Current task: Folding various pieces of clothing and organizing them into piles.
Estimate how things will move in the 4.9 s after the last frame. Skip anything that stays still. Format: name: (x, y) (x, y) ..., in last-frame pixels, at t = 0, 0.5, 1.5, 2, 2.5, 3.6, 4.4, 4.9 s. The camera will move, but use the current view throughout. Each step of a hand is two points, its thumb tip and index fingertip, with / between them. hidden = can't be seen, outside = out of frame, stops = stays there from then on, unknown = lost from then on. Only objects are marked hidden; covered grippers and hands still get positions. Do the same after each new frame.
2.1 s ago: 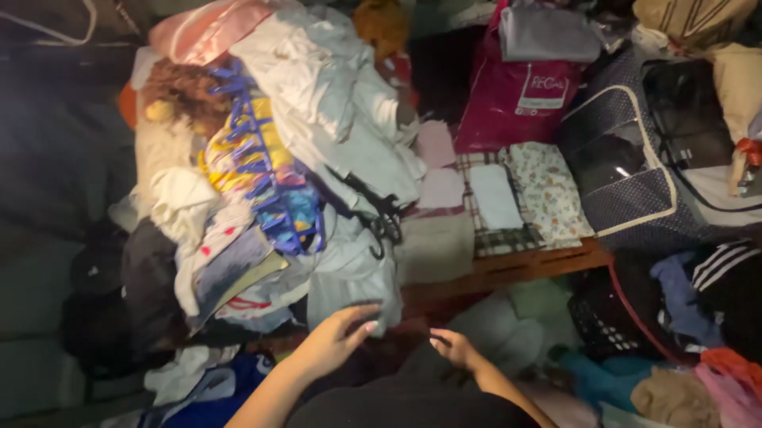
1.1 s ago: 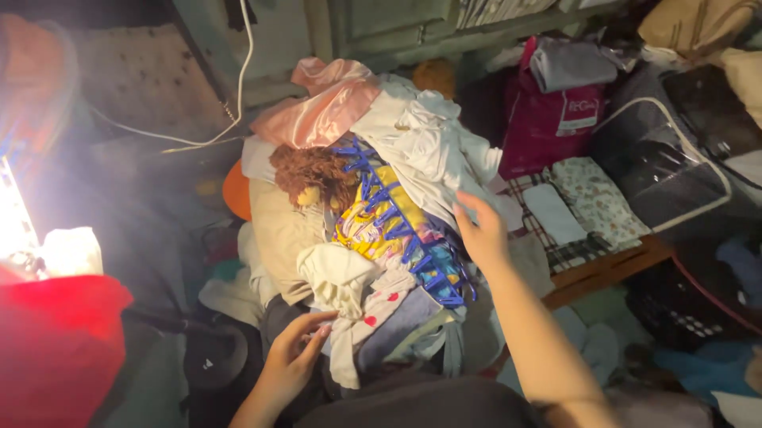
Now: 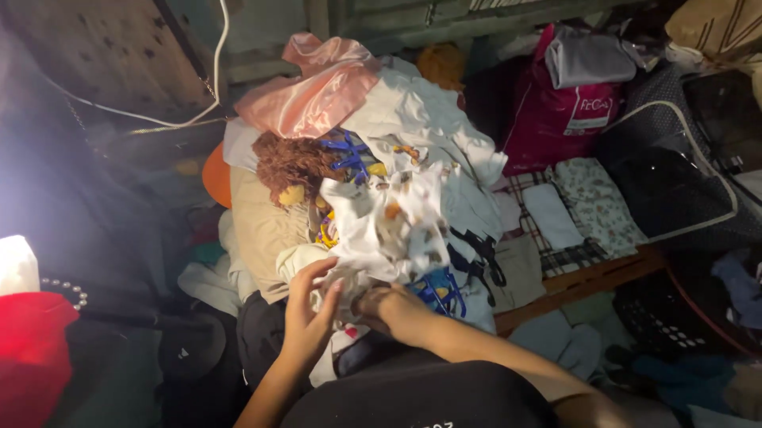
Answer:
white butterfly-print shirt: (387, 228) (377, 231) (427, 198) (375, 171) (376, 196) (374, 200) (365, 232) (388, 228)
left hand: (337, 283)/(331, 260) (402, 305)/(397, 275) (295, 77)/(290, 63) (265, 92)/(257, 67) (312, 296)/(291, 264) (312, 286)/(300, 287) (335, 399)/(337, 390) (289, 297)/(295, 299)
right hand: (363, 324)/(358, 316) (446, 253)/(442, 237) (533, 166)/(549, 146) (421, 323)/(404, 286) (470, 267)/(476, 255) (465, 290)/(466, 288) (478, 328)/(479, 315) (492, 303)/(486, 304)

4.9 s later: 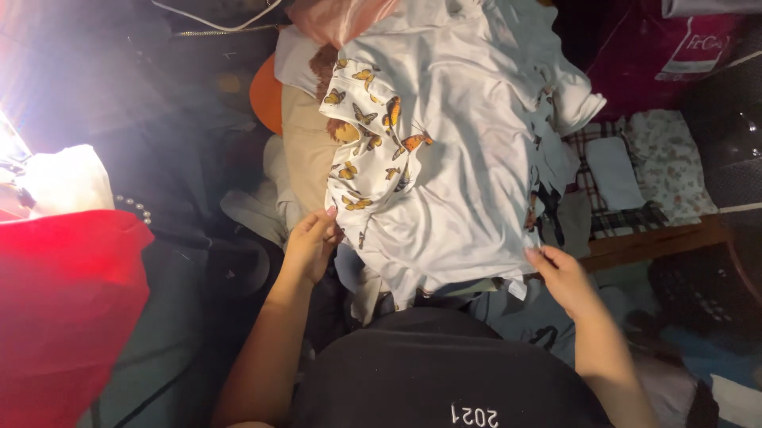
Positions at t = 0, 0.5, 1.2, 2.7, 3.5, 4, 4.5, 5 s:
white butterfly-print shirt: (441, 155) (440, 152) (435, 145) (428, 158) (432, 179) (422, 173) (425, 162) (420, 153)
left hand: (329, 210)/(335, 215) (315, 207)/(329, 209) (319, 174)/(297, 147) (291, 80)/(293, 78) (381, 42)/(375, 27) (400, 19)/(386, 7) outside outside
right hand: (535, 249)/(526, 250) (539, 248)/(535, 253) (534, 256)/(528, 260) (532, 264)/(527, 266) (584, 78)/(577, 86) (517, 89)/(514, 96) (542, 58)/(539, 57) (536, 57)/(534, 61)

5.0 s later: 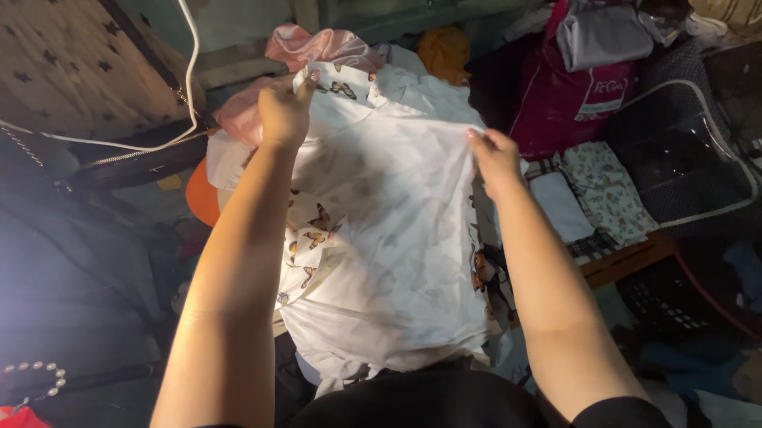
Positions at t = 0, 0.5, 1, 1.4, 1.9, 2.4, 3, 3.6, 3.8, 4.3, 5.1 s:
white butterfly-print shirt: (381, 232) (393, 242) (402, 248) (389, 258) (374, 254) (370, 255) (368, 262) (375, 293) (378, 288) (364, 276) (363, 267)
left hand: (317, 74)/(308, 90) (437, 157)/(443, 128) (448, 134)/(451, 133) (391, 109)/(381, 86) (262, 197)/(257, 222) (248, 180)/(237, 187) (288, 133)/(278, 131) (271, 257)/(263, 267) (293, 228)/(265, 247) (234, 202)/(242, 222) (316, 295)/(311, 285)
right hand: (469, 133)/(468, 135) (465, 251)/(479, 260) (473, 337)/(480, 348) (511, 292)/(513, 291) (435, 175)/(443, 136) (430, 168)/(440, 130) (457, 162)/(458, 156) (477, 213)/(479, 208) (446, 194)/(462, 205) (461, 175)/(471, 190) (452, 227)/(458, 231)

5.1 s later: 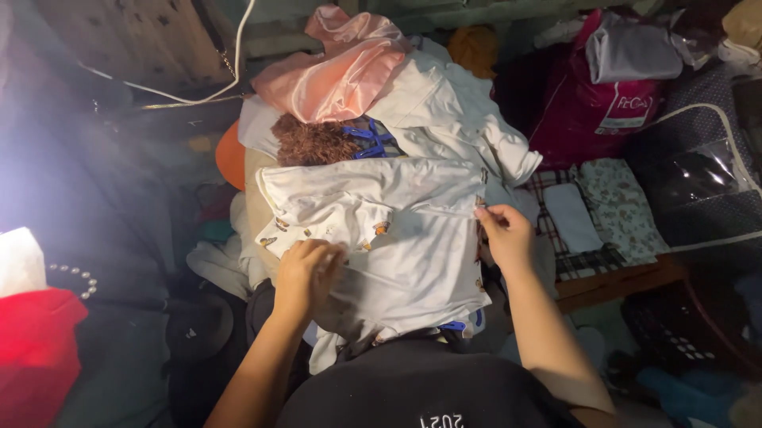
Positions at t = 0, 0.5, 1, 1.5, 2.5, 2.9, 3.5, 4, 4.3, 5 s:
white butterfly-print shirt: (387, 238) (391, 245) (389, 253) (380, 247) (389, 241) (383, 242) (378, 246) (376, 238) (376, 234) (380, 227)
left hand: (342, 259)/(337, 249) (330, 251)/(324, 245) (300, 225)/(282, 221) (247, 173)/(248, 186) (373, 230)/(368, 218) (313, 248)/(314, 233) (332, 198)/(321, 204) (314, 249)/(295, 238) (344, 330)/(357, 296) (337, 284)/(338, 279)
right hand: (477, 209)/(482, 214) (508, 202)/(507, 203) (511, 192)/(499, 201) (492, 161)/(493, 169) (484, 213)/(486, 205) (450, 228)/(452, 212) (397, 184)/(399, 187) (433, 226)/(442, 215) (465, 292)/(453, 269) (475, 296)/(464, 283)

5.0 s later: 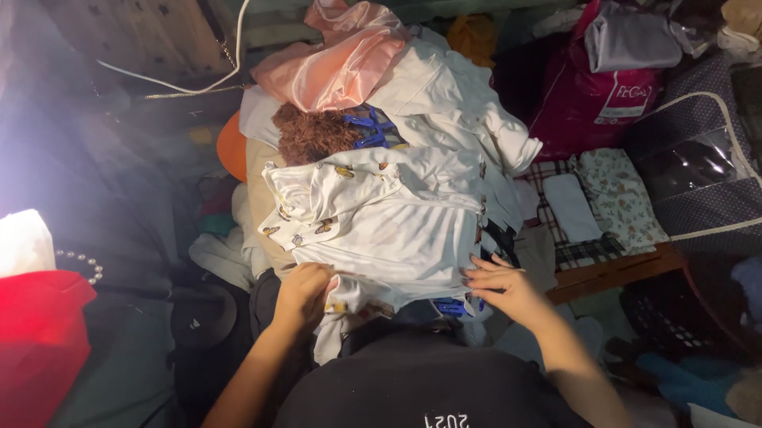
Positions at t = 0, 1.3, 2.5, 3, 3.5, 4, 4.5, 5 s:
white butterfly-print shirt: (381, 224) (385, 191) (392, 220) (384, 218) (381, 217) (380, 224) (369, 219) (373, 215)
left hand: (338, 283)/(339, 278) (288, 231)/(282, 227) (290, 262)/(281, 237) (363, 180)/(355, 177) (353, 169)/(341, 170) (331, 219)/(337, 210) (262, 228)/(246, 222) (273, 225)/(293, 223)
right hand: (477, 293)/(466, 280) (473, 181)/(484, 175) (489, 204)/(520, 183) (403, 193)/(404, 184) (428, 174)/(424, 174) (425, 213)/(429, 221) (408, 248)/(398, 220) (369, 269)/(367, 219)

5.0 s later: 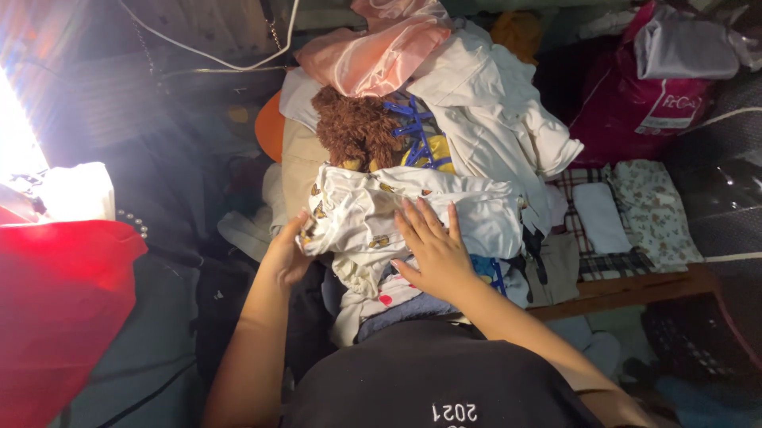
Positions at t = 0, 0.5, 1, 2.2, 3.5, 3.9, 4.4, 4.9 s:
white butterfly-print shirt: (405, 212) (394, 203) (443, 197) (471, 208) (472, 213) (461, 215) (464, 215) (471, 215)
left hand: (303, 212)/(321, 213) (303, 197)/(331, 155) (500, 222)/(517, 197) (437, 167)/(436, 147) (514, 184)/(502, 167) (512, 179)/(501, 170) (442, 164)/(418, 147) (445, 197)/(416, 176)
right hand: (395, 264)/(398, 215) (388, 270)/(399, 211) (402, 266)/(402, 243) (525, 240)/(568, 198) (441, 293)/(470, 234) (500, 240)/(503, 244) (514, 260)/(510, 267) (472, 275)/(449, 281)

